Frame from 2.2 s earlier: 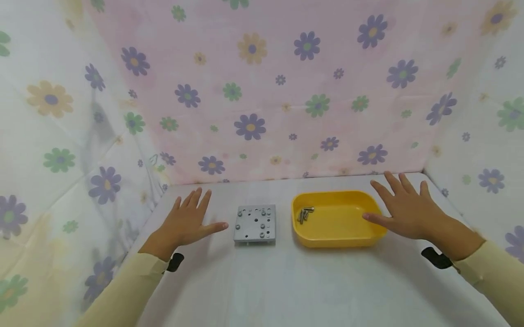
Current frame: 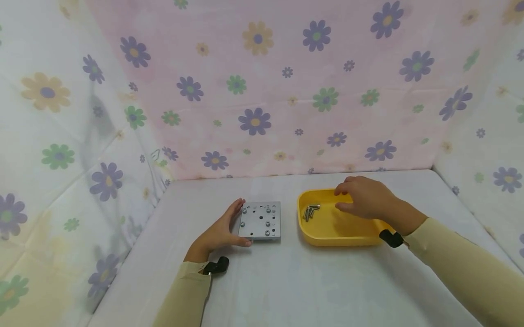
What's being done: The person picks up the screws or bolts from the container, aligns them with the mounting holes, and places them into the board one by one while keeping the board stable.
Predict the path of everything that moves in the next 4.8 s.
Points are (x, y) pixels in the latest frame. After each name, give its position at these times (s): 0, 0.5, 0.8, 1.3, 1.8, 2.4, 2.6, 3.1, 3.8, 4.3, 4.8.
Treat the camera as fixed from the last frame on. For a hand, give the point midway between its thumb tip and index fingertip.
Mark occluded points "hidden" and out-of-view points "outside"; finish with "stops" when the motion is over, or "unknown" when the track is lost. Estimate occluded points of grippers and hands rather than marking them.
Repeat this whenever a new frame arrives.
silver screw: (315, 206) (315, 206) (315, 206) (315, 206) (315, 206) (315, 209) (316, 209) (317, 208) (315, 201) (311, 189) (315, 185)
right hand: (330, 203) (324, 202) (323, 201) (316, 203) (313, 207) (313, 210) (313, 210) (315, 207) (311, 200) (309, 188) (308, 188)

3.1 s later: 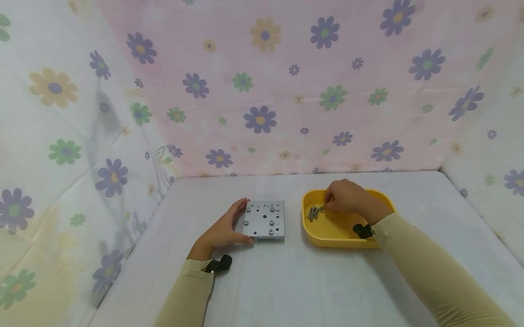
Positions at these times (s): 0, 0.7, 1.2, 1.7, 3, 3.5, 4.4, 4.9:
silver screw: (322, 208) (320, 201) (317, 188) (320, 185) (282, 204) (275, 211) (280, 216) (280, 218)
right hand: (320, 207) (316, 200) (314, 188) (313, 187) (276, 207) (268, 211) (274, 215) (275, 218)

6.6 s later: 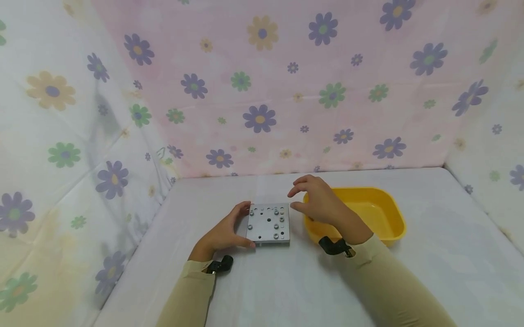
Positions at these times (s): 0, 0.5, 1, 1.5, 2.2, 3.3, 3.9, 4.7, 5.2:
right hand: (285, 203) (300, 198) (315, 201) (320, 204) (317, 208) (309, 213) stops

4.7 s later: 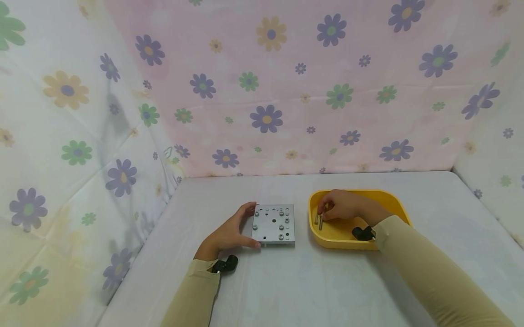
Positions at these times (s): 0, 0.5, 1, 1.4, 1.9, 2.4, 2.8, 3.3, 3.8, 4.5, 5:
silver screw: (321, 221) (320, 221) (320, 216) (319, 216) (319, 214) (315, 208) (310, 205) (301, 206) (285, 209) (276, 214) (274, 215)
right hand: (315, 216) (318, 216) (316, 213) (316, 214) (315, 212) (310, 202) (306, 201) (296, 203) (280, 206) (270, 210) (268, 212)

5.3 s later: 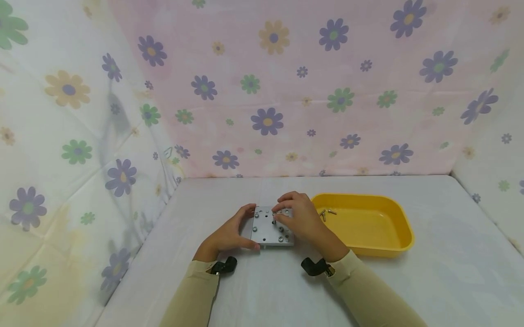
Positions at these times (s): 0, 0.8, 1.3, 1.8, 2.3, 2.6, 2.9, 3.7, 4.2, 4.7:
right hand: (268, 215) (268, 216) (269, 218) (270, 220) (269, 218) (269, 217) (271, 215) (286, 208) (299, 207) (309, 207)

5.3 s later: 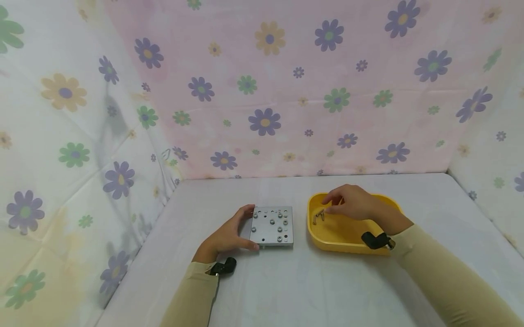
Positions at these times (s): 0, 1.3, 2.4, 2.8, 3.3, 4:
silver screw: (331, 211) (331, 211) (327, 214) (326, 213) (326, 211) (320, 202)
right hand: (319, 207) (327, 215) (320, 218) (320, 218) (321, 212) (314, 203)

